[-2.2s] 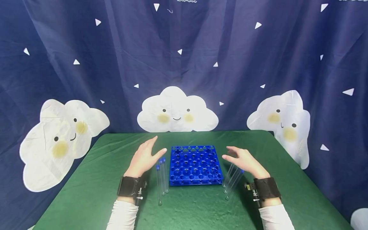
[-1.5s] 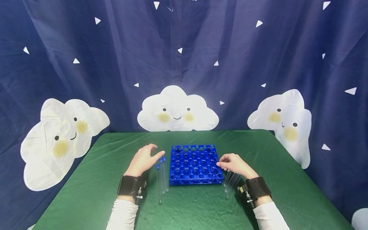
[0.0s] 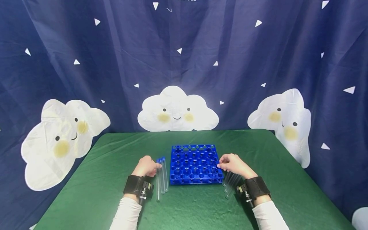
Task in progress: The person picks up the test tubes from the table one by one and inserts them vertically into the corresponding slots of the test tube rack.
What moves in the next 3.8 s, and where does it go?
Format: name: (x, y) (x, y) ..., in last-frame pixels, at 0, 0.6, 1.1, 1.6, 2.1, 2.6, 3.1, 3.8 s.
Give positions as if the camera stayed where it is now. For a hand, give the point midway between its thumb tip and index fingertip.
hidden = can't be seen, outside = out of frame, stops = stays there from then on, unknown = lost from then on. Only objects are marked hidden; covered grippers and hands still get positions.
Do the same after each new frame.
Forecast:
clear test tube with blue cap: (158, 182) (157, 169) (156, 160) (160, 148) (168, 147) (172, 148) (173, 151) (173, 153)
left hand: (158, 169) (157, 157) (156, 147) (159, 136) (166, 136) (170, 138) (172, 142) (172, 144)

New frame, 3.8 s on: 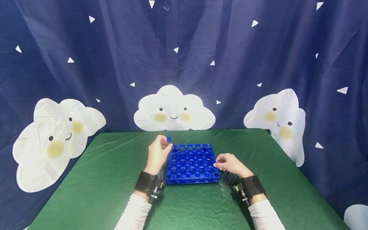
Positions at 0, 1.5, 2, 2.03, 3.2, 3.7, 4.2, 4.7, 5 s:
clear test tube with blue cap: hidden (157, 177) (158, 177) (158, 177) (160, 159) (168, 147) (176, 145) (178, 148) (178, 149)
left hand: (169, 144) (158, 166) (159, 169) (159, 169) (160, 147) (166, 138) (175, 139) (178, 142) (179, 143)

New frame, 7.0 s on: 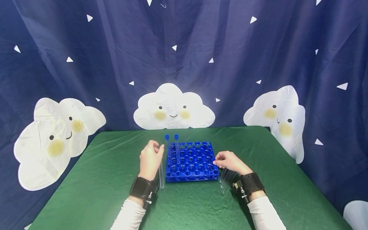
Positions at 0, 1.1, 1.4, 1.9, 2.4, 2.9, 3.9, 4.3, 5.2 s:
clear test tube with blue cap: (161, 173) (161, 172) (161, 169) (160, 158) (169, 147) (183, 143) (187, 148) stops
left hand: (160, 146) (160, 165) (159, 161) (158, 147) (166, 137) (182, 136) (186, 141) (186, 142) (181, 146)

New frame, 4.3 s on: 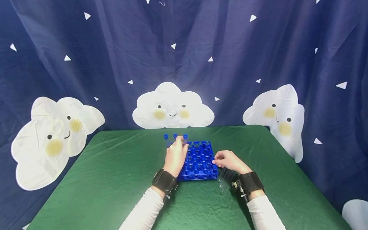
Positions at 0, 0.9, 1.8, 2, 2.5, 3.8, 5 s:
clear test tube with blue cap: (228, 181) (228, 181) (228, 181) (228, 181) (228, 181) (229, 180) (232, 174)
left hand: (185, 142) (180, 146) (167, 167) (168, 168) (168, 171) stops
right hand: (214, 163) (214, 163) (214, 163) (214, 163) (214, 163) (235, 166) (233, 161)

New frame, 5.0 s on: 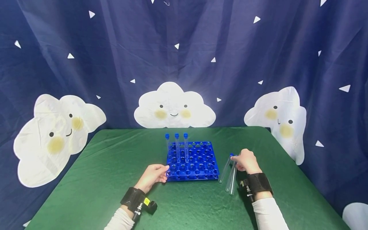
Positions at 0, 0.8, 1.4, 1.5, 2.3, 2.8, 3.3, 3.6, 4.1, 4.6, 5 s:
clear test tube with blue cap: (233, 174) (233, 163) (216, 147) (213, 146) (197, 145) (196, 148) stops
right hand: (235, 162) (234, 146) (217, 132) (214, 130) (197, 133) (195, 136) (195, 136) (200, 134) (229, 133) (237, 154) (237, 163)

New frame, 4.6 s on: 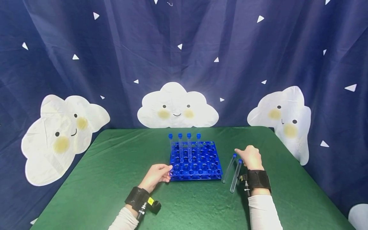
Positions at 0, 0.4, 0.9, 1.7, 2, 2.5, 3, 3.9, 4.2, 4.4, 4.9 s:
clear test tube with blue cap: (236, 176) (235, 176) (236, 176) (239, 168) (238, 161) (231, 149) (221, 141) (209, 146) (208, 147) stops
right hand: (240, 154) (240, 163) (240, 165) (244, 153) (242, 145) (236, 134) (226, 129) (211, 134) stops

